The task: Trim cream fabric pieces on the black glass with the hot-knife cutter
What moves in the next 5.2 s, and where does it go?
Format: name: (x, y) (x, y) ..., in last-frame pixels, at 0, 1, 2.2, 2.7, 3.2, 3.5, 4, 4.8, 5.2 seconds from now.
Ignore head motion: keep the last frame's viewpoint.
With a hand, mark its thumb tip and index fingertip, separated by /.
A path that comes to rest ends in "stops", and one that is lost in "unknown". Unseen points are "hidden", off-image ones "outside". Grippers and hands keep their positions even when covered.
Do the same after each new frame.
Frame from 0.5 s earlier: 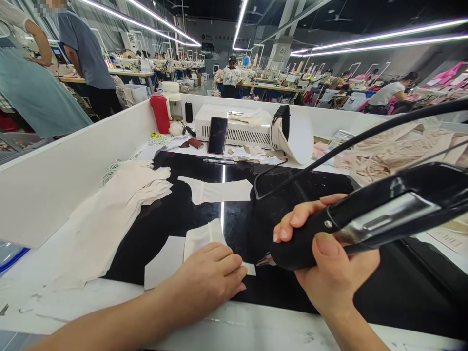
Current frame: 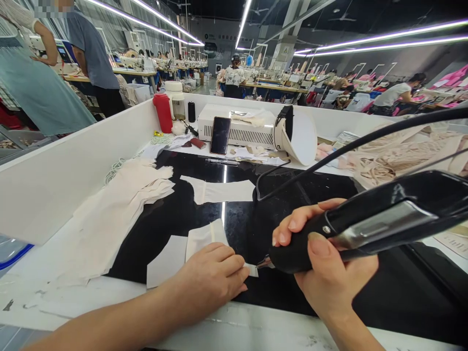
black hot-knife cutter: (369, 224) (373, 227) (359, 215) (365, 222) (354, 222) (367, 227) (358, 208) (321, 196) (307, 195)
cream fabric piece: (199, 253) (200, 251) (201, 252) (201, 251) (200, 251) (200, 251) (219, 249) (213, 269) (208, 269)
left hand: (248, 283)/(247, 274) (245, 278)/(244, 272) (244, 284)/(241, 279) (245, 281)/(241, 281) (244, 280)/(239, 281) (244, 280)/(239, 280) (226, 246)/(227, 250) (235, 264)/(246, 244) (229, 265)/(238, 247)
right hand: (304, 231)/(319, 207) (320, 235)/(332, 211) (303, 219)/(320, 202) (309, 228)/(321, 207) (296, 228)/(311, 207) (314, 234)/(326, 211) (305, 211)/(326, 200) (285, 197)/(302, 193) (276, 200)/(290, 199)

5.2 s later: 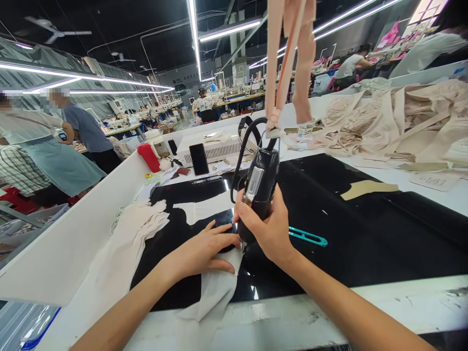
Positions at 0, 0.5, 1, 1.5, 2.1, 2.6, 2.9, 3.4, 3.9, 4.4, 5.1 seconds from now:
black hot-knife cutter: (258, 190) (255, 192) (255, 200) (255, 203) (259, 205) (264, 208) (274, 210) (266, 200) (237, 187) (244, 187) (250, 191)
cream fabric piece: (217, 285) (217, 285) (216, 287) (216, 289) (209, 296) (209, 299) (213, 301) (216, 302) stops
left hand: (235, 275)/(239, 254) (235, 275)/(243, 254) (233, 274)/(247, 247) (232, 273)/(243, 248) (218, 280)/(227, 276) (218, 260)/(228, 256) (220, 263)/(227, 257) (222, 266)/(230, 262) stops
right hand: (236, 202)/(250, 197) (234, 205)/(247, 197) (232, 211)/(245, 203) (231, 219)/(242, 209) (230, 219)/(245, 208) (236, 223)/(249, 212) (244, 228)/(256, 209) (238, 213)/(251, 197) (215, 200)/(230, 189) (220, 201)/(233, 189) (225, 206)/(239, 192)

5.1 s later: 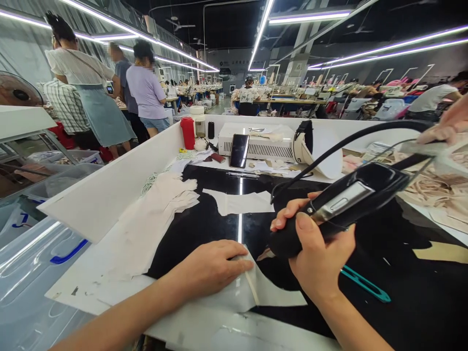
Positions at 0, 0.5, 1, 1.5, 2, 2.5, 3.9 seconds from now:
black hot-knife cutter: (336, 207) (333, 212) (344, 217) (356, 217) (342, 219) (360, 224) (382, 236)
cream fabric piece: (233, 297) (231, 296) (234, 290) (237, 298) (232, 298) (233, 299) (231, 279)
left hand: (241, 267)/(252, 266) (240, 267)/(251, 266) (244, 268)/(250, 264) (253, 284)/(257, 282) (248, 285)/(259, 281) (246, 284)/(260, 283) (265, 303)/(274, 296)
right hand: (291, 211)/(310, 202) (291, 215)/(308, 204) (298, 217)/(318, 207) (305, 221)/(323, 212) (295, 224)/(316, 219) (307, 227)/(325, 217) (319, 237)/(343, 226)

